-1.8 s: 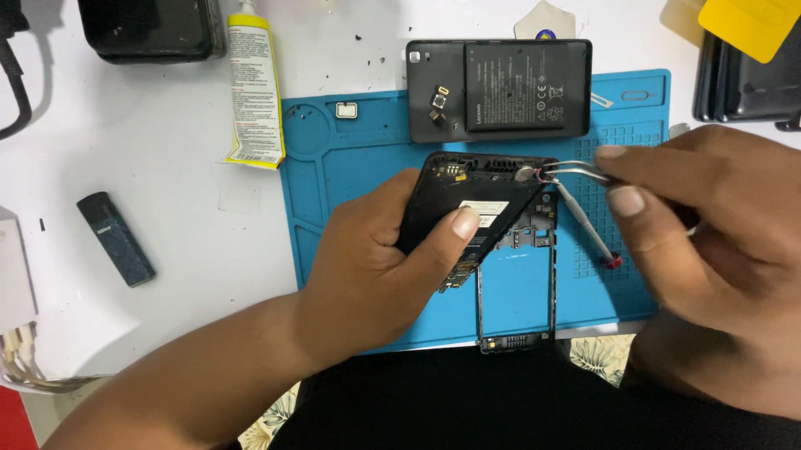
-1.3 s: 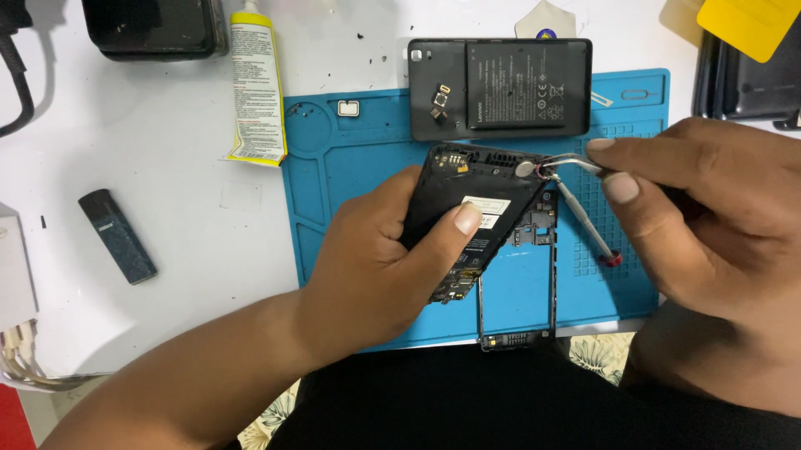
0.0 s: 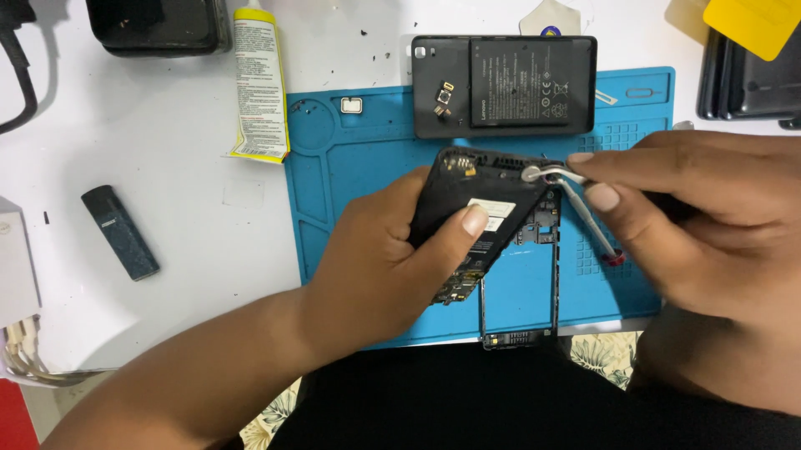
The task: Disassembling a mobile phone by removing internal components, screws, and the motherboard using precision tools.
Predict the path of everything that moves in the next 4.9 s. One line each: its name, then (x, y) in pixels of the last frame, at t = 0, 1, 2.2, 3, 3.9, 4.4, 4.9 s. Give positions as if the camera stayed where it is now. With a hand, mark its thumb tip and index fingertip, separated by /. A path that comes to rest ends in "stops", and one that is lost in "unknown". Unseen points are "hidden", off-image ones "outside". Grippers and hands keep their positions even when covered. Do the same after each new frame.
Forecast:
opened phone body with motherboard: (481, 225) (468, 218) (460, 218) (465, 219) (468, 223) (469, 223) (474, 256)
curved metal tweezers: (588, 180) (577, 153) (570, 161) (586, 132) (599, 134) (602, 146) (617, 196)
left hand: (473, 215)/(481, 212) (465, 187)/(482, 173) (464, 191)/(473, 190) (465, 189)/(475, 186) (468, 194)/(480, 188) (470, 196)/(481, 185) (477, 215)/(489, 191)
right hand: (592, 191)/(572, 159) (579, 155)/(579, 132) (520, 153)/(535, 147) (556, 146)/(545, 147) (559, 139)/(550, 133) (560, 157)/(552, 144) (564, 206)/(554, 180)

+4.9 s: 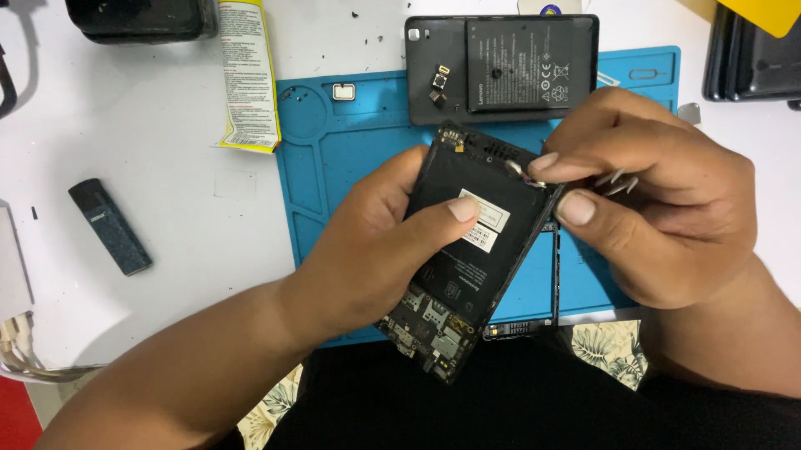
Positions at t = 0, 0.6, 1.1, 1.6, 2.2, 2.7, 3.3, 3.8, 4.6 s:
opened phone body with motherboard: (469, 247) (487, 225) (492, 240) (516, 271) (517, 304) (518, 309) (516, 285) (483, 237) (477, 243)
curved metal tweezers: (617, 183) (659, 258) (683, 273) (699, 308) (720, 351) (708, 356) (705, 349) (669, 200) (643, 168)
left hand: (472, 205)/(485, 179) (473, 237)/(459, 196) (477, 253)/(465, 206) (485, 287)/(479, 240) (492, 325)/(491, 268) (466, 308)/(489, 273) (482, 296)/(491, 252) (474, 230)/(469, 209) (477, 228)/(470, 220)
right hand: (561, 194)/(551, 167) (570, 239)/(581, 218) (572, 258)/(629, 222) (558, 281)/(633, 268) (609, 326)/(587, 268) (593, 326)/(574, 270) (604, 308)/(577, 271) (567, 182)/(581, 149) (559, 168)/(558, 148)

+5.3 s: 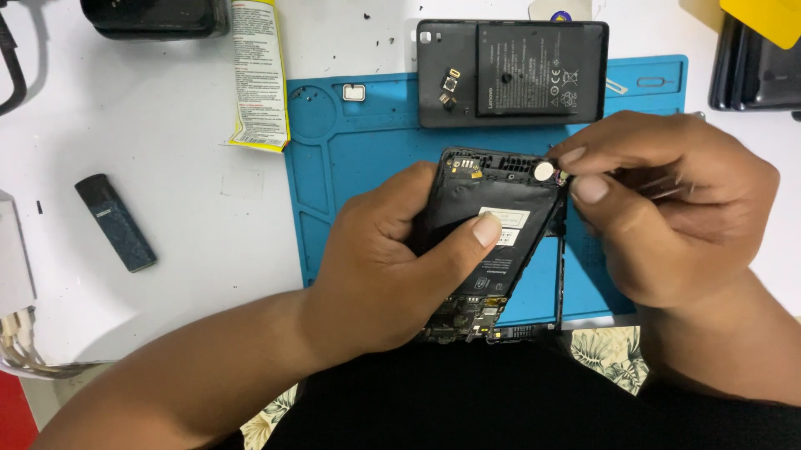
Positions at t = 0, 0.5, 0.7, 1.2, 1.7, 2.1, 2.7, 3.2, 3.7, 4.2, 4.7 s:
opened phone body with motherboard: (486, 244) (483, 244) (487, 246) (473, 240) (532, 111) (484, 75) (379, 34) (377, 62) (355, 73) (353, 69) (344, 61)
curved metal tweezers: (653, 188) (656, 165) (655, 163) (620, 193) (747, 37) (723, 41) (587, 76) (624, 40) (566, 72) (549, 126) (534, 173)
black back cover with Lenovo battery: (512, 72) (512, 72) (512, 72) (512, 72) (512, 72) (513, 74) (515, 76) (597, 28) (559, 42) (571, 53) (571, 53)
left hand: (486, 227)/(475, 217) (487, 226)/(456, 238) (490, 229)/(453, 242) (482, 214)/(459, 224) (430, 154)/(429, 79) (362, 79)/(337, 5) (265, 68)/(244, 8) (311, 113)/(281, 18) (302, 118)/(295, 32) (298, 114)/(290, 29) (285, 109)/(274, 17)
right hand: (582, 175)/(583, 160) (561, 167)/(572, 153) (560, 174)/(571, 154) (549, 165)/(533, 160) (653, 76)/(659, 26) (650, 52)/(646, 41) (531, 139)/(563, 8) (558, 54)/(630, 17) (521, 62)/(602, 3) (588, 91)/(610, 71) (546, 170)/(554, 153)

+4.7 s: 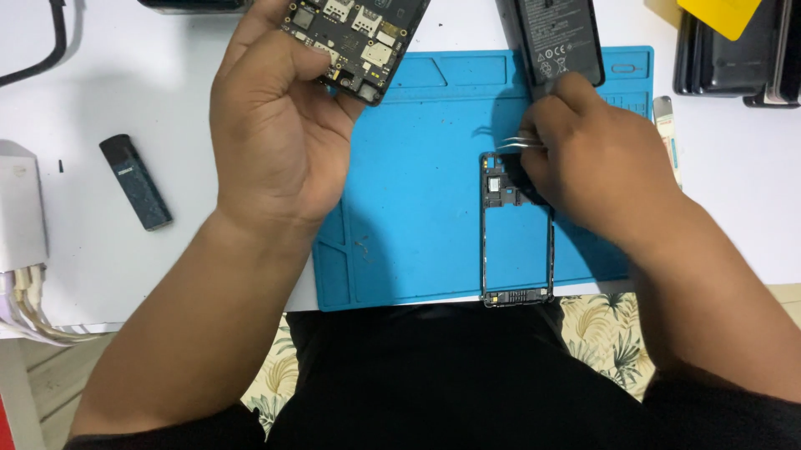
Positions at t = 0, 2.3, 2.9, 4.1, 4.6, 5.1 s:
opened phone body with motherboard: (370, 20) (454, 26) (558, 11) (538, 9) (532, 14) (532, 14)
left hand: (319, 58)/outside (413, 92)/outside (508, 60)/outside (524, 101)/(514, 5) (525, 75)/(530, 6) (527, 74)/(533, 15)
right hand: (536, 142)/(543, 126) outside/(555, 17) outside (583, 1)/(602, 10) unknown

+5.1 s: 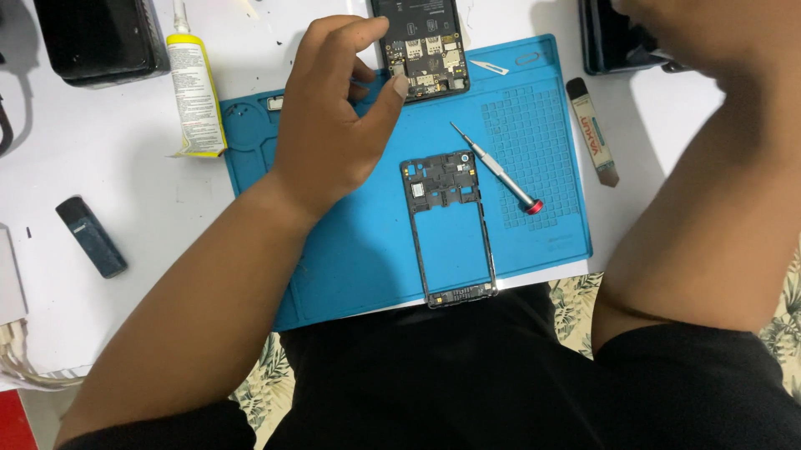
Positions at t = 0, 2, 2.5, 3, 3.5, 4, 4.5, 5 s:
curved metal tweezers: hidden hidden hidden hidden (536, 15) (405, 190) (404, 208) (393, 245)
black phone midframe: (448, 229) hidden hidden (420, 21) stops
small black phone with orange battery: hidden (268, 118) (269, 120) (291, 126) (330, 146) (320, 145) (324, 145) (336, 156)
small dark gray phone back cover: hidden (265, 119) (265, 122) (287, 127) (324, 147) (315, 142) (319, 143) (337, 150)
left hand: (400, 82)/(386, 30) (218, 71)/(260, 56) (219, 66)/(266, 56) (234, 73)/(293, 62) (233, 88)/(352, 71) (241, 105)/(317, 77) (283, 132)/(331, 89) (296, 128)/(337, 98)

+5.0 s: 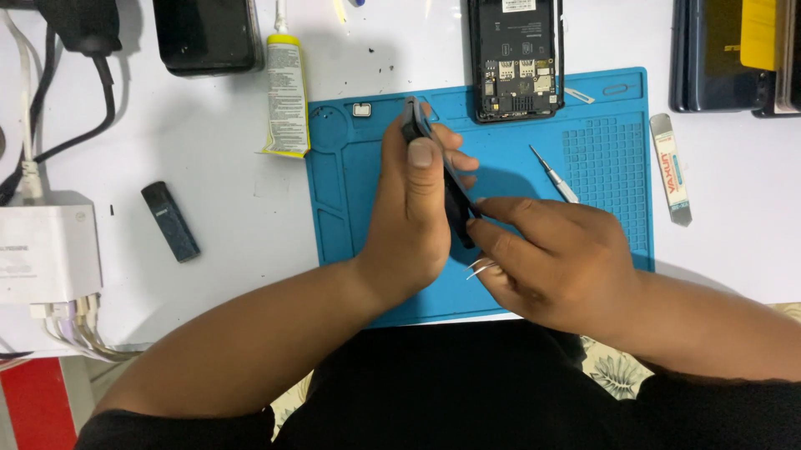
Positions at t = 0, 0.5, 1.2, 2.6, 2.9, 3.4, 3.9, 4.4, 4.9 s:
curved metal tweezers: (483, 267) (548, 197) (506, 232) (477, 287) (485, 274) (492, 285) (473, 286) (469, 292) (501, 286)
small black phone with orange battery: (441, 175) (413, 154) (387, 134) (430, 171) (445, 186) (438, 175) (431, 175) (425, 172) (440, 183)
small dark gray phone back cover: (452, 172) (493, 121) (465, 197) (478, 202) (478, 202) (478, 202) (478, 202) (478, 202) hidden
left hand: (420, 149)/(440, 115) (348, 100)/(438, 84) (300, 81)/(419, 59) (362, 110)/(471, 107) (378, 115)/(487, 118) (373, 111)/(479, 113) (363, 111)/(468, 113) (357, 105)/(466, 109) (374, 112)/(480, 119)
right hand: (485, 247)/(475, 232) (549, 192)/(523, 182) (506, 239)/(493, 221) (470, 229)/(483, 241) (476, 219)/(480, 226) (477, 225)/(480, 235) (463, 237)/(474, 241) (460, 237)/(475, 248) (465, 248)/(463, 210)

